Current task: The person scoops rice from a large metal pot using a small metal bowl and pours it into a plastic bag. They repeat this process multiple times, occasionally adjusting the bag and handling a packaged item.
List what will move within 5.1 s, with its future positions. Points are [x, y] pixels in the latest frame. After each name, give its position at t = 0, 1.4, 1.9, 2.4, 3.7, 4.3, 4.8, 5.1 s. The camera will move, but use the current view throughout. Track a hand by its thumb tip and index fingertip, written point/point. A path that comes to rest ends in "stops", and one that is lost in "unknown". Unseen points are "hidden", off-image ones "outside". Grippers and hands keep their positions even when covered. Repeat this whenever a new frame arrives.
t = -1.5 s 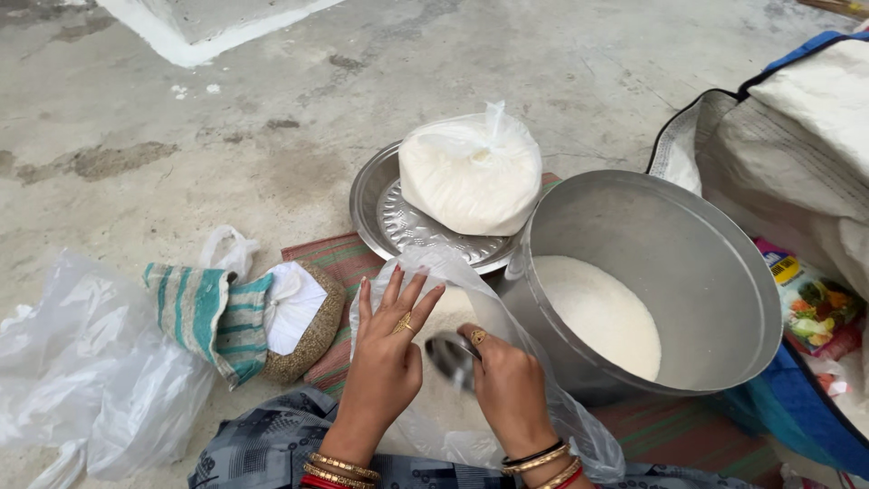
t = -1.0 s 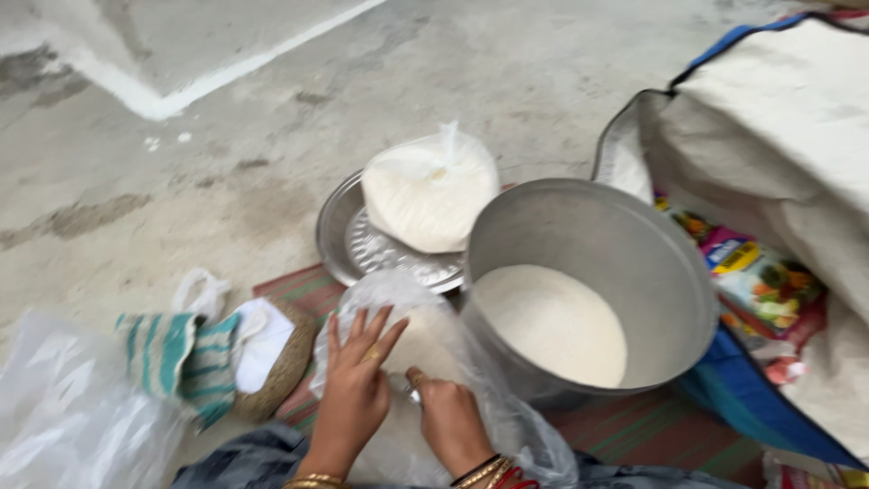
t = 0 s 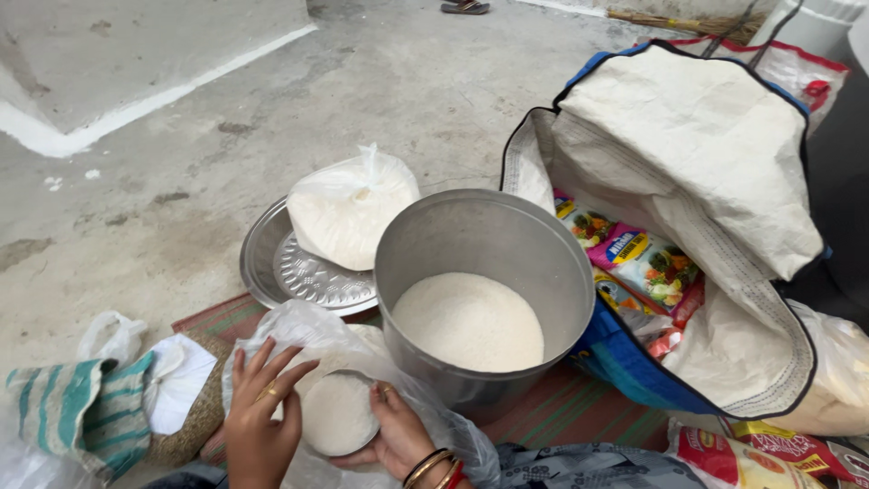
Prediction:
small steel bowl: [339, 413] [423, 328] [515, 258] [527, 260] [350, 406] stops
open clear plastic bag of rice: [333, 397] [345, 396] [347, 395] [349, 397] [327, 384] [346, 378] [345, 381] [337, 387]
left hand: [291, 386]/[311, 360] [306, 364]/[323, 335] [313, 371]/[333, 342] [305, 373]/[329, 344] [287, 408]/[306, 328] [295, 400]/[330, 339] [305, 393]/[332, 349] [429, 431]/[454, 372]
right hand: [375, 386]/[359, 384] [466, 311]/[442, 296] [547, 285]/[526, 220] [555, 287]/[558, 238] [368, 425]/[358, 375] [372, 408]/[375, 374] [370, 403]/[376, 375] [366, 407]/[384, 367]

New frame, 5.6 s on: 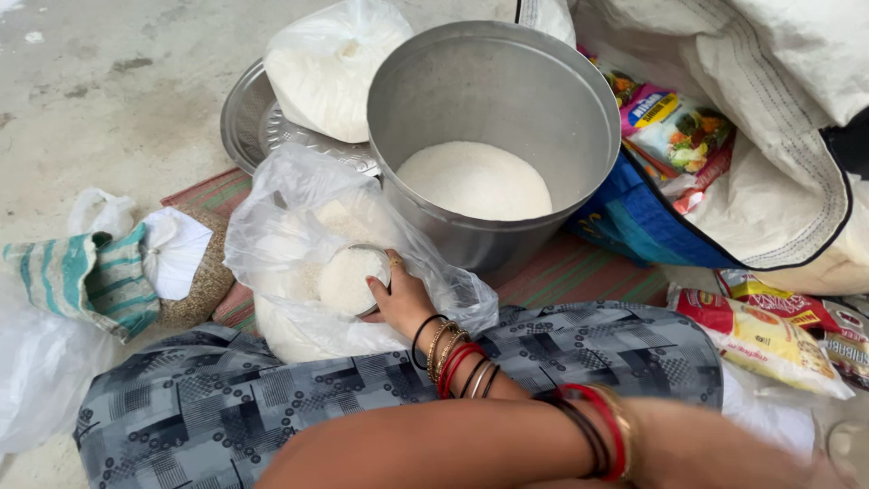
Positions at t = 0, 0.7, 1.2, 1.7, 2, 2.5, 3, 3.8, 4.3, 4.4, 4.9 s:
small steel bowl: [356, 281] [348, 285] [361, 281] [365, 265] [352, 276] [425, 154] [525, 110] [584, 134] [353, 255] [358, 262] [342, 272]
left hand: [713, 486]/[726, 457] [499, 273]/[536, 246] [312, 233]/[327, 213] [278, 246]/[280, 201] [279, 240]/[283, 198] [295, 230]/[295, 198] [309, 239]/[308, 205] [284, 249]/[291, 230] [291, 287]/[256, 223] [280, 289]/[251, 219] [283, 276]/[258, 196]
right hand: [367, 283]/[387, 251] [378, 285]/[387, 246] [381, 293]/[374, 239] [389, 278]/[374, 249] [386, 291]/[362, 231] [459, 199]/[454, 103] [550, 146]/[528, 59] [599, 158]/[601, 123] [373, 259]/[369, 202] [379, 266]/[367, 211] [350, 279]/[342, 245]

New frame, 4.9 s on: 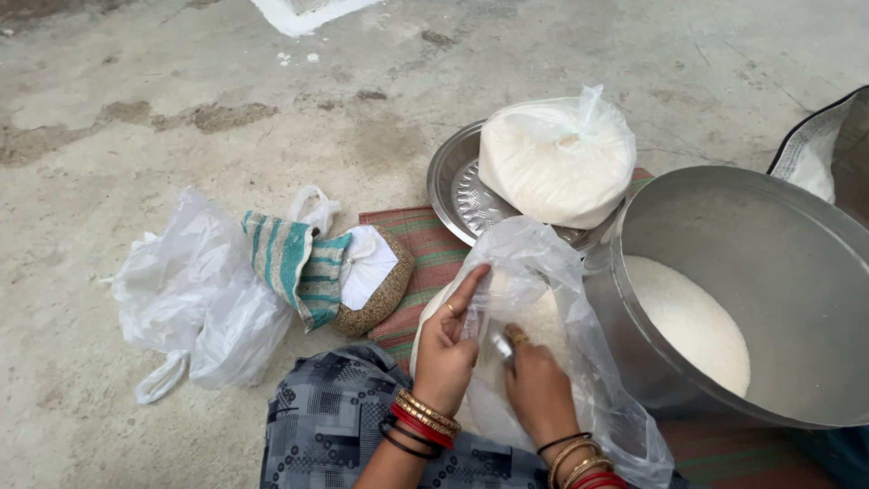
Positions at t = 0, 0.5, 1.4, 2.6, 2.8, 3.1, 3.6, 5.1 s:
small steel bowl: [502, 348] [509, 363] [530, 346] [526, 355] [531, 355] [532, 352] [529, 354] outside
open clear plastic bag of rice: [523, 340] [534, 342] [543, 350] [528, 356] [531, 355] [530, 354] [524, 352] [532, 353]
left hand: [476, 346]/[482, 264] [472, 343]/[495, 265] [455, 345]/[483, 276] [458, 344]/[488, 274] [456, 344]/[477, 272] [458, 342]/[475, 266] [478, 346]/[496, 266] [479, 349]/[509, 274]
right hand: [508, 358]/[511, 320] [539, 342]/[526, 335] [583, 344]/[532, 329] [570, 346]/[533, 324] [575, 346]/[534, 324] [579, 340]/[537, 317] [567, 343]/[534, 314] outside

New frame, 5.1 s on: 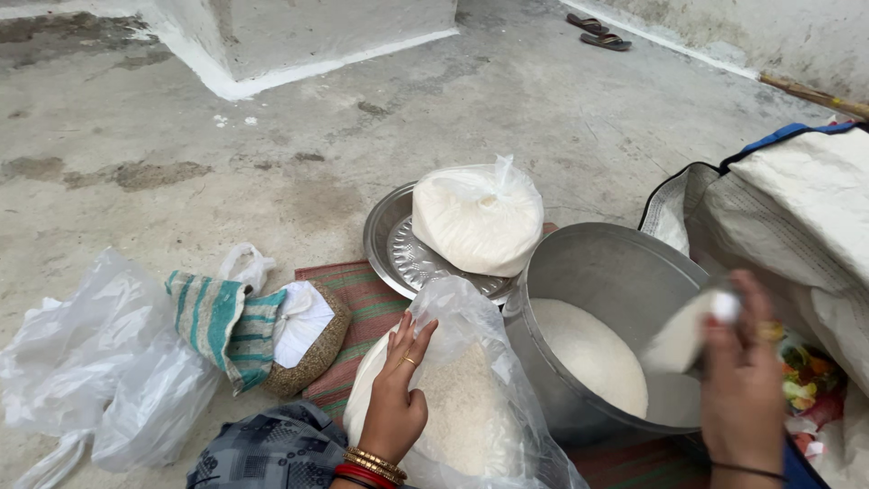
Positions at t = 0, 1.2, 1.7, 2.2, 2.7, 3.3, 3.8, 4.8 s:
small steel bowl: [695, 330] [477, 390] [454, 344] [420, 384] [447, 389] [453, 387] [458, 384] [541, 370]
open clear plastic bag of rice: [455, 394] [439, 389] [443, 385] [442, 381] [449, 395] [447, 395] [444, 395] [451, 411]
left hand: [407, 395]/[432, 321] [386, 390]/[390, 304] [381, 391]/[386, 305] [381, 386]/[387, 302] [393, 395]/[403, 307] [390, 396]/[400, 307] [386, 391]/[391, 301] [388, 393]/[396, 308]
right hand: [725, 322]/[750, 275] [527, 363]/[480, 359] [431, 354]/[450, 331] [409, 387]/[415, 372] [482, 362]/[448, 361] [489, 368]/[470, 358] [500, 362]/[478, 352] [598, 347]/[541, 333]

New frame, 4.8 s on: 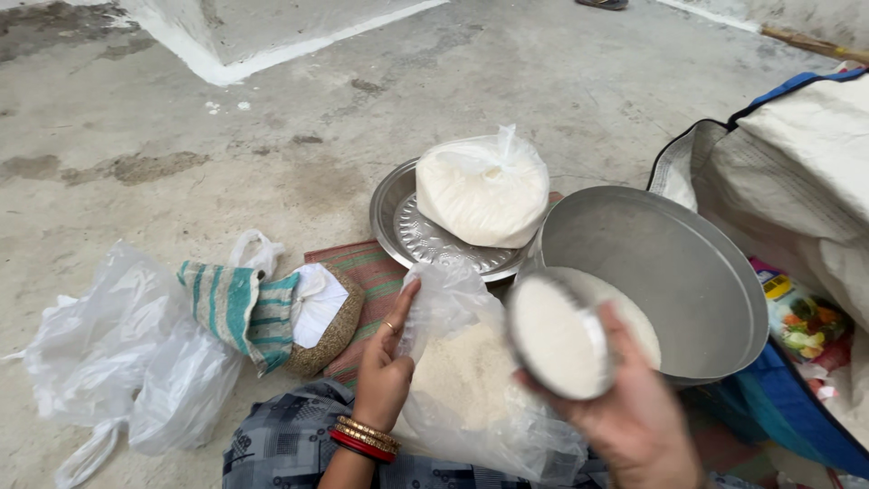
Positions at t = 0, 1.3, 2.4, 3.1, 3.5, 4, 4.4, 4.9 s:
small steel bowl: [559, 337] [699, 279] [442, 389] [453, 372] [458, 374] [483, 368] [618, 292] [661, 276]
open clear plastic bag of rice: [472, 380] [463, 370] [452, 363] [459, 368] [454, 369] [448, 373] [461, 366] [473, 362]
left hand: [410, 366]/[412, 283] [398, 364]/[394, 278] [406, 371]/[417, 286] [407, 368]/[415, 284] [396, 360]/[385, 272] [398, 360]/[381, 268] [413, 375]/[397, 275] [416, 376]/[406, 281]
right hand: [616, 311]/[558, 300] [732, 295]/[748, 278] [455, 368]/[446, 376] [486, 349]/[469, 342] [499, 344]/[467, 340] [535, 329]/[491, 318] [692, 293]/[634, 271] [692, 312]/[679, 249]

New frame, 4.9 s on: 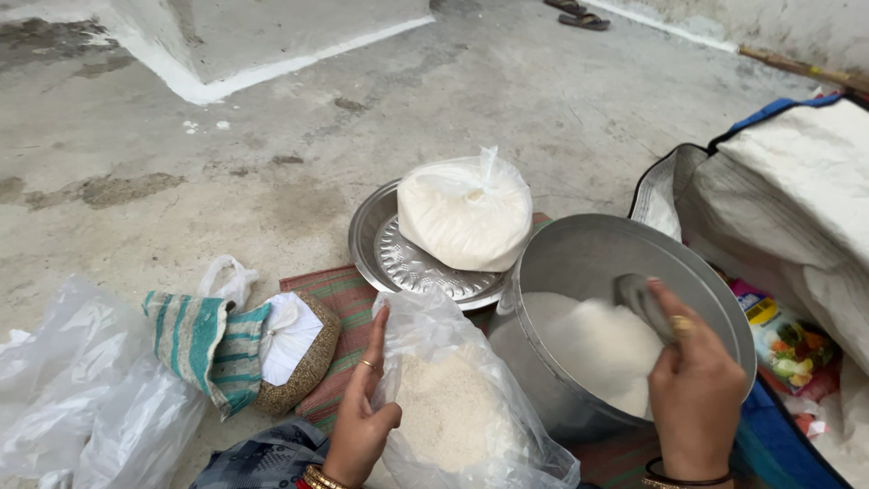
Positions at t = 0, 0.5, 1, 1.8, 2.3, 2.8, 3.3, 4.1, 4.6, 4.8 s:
small steel bowl: [646, 310] [644, 309] [548, 359] [463, 382] [423, 405] [454, 402] [479, 418] [699, 328] [674, 331] [690, 360]
open clear plastic bag of rice: [455, 401] [453, 406] [438, 408] [433, 407] [444, 404] [436, 410] [437, 408] [458, 420] [470, 371] [470, 371]
left hand: [394, 418]/[384, 314] [393, 412]/[383, 310] [377, 412]/[368, 303] [383, 418]/[390, 313] [388, 413]/[388, 312] [404, 418]/[412, 324] [386, 401]/[381, 318] [476, 441]/[518, 384] [513, 455]/[515, 408] [553, 460]/[541, 424]
right hand: [679, 346]/[664, 283] [692, 341]/[677, 289] [600, 390]/[602, 350] [477, 393]/[466, 356] [439, 414]/[431, 374] [476, 397]/[469, 370] [504, 393]/[488, 375] [731, 352]/[756, 306] [716, 352]/[705, 319] [711, 353]/[703, 331]

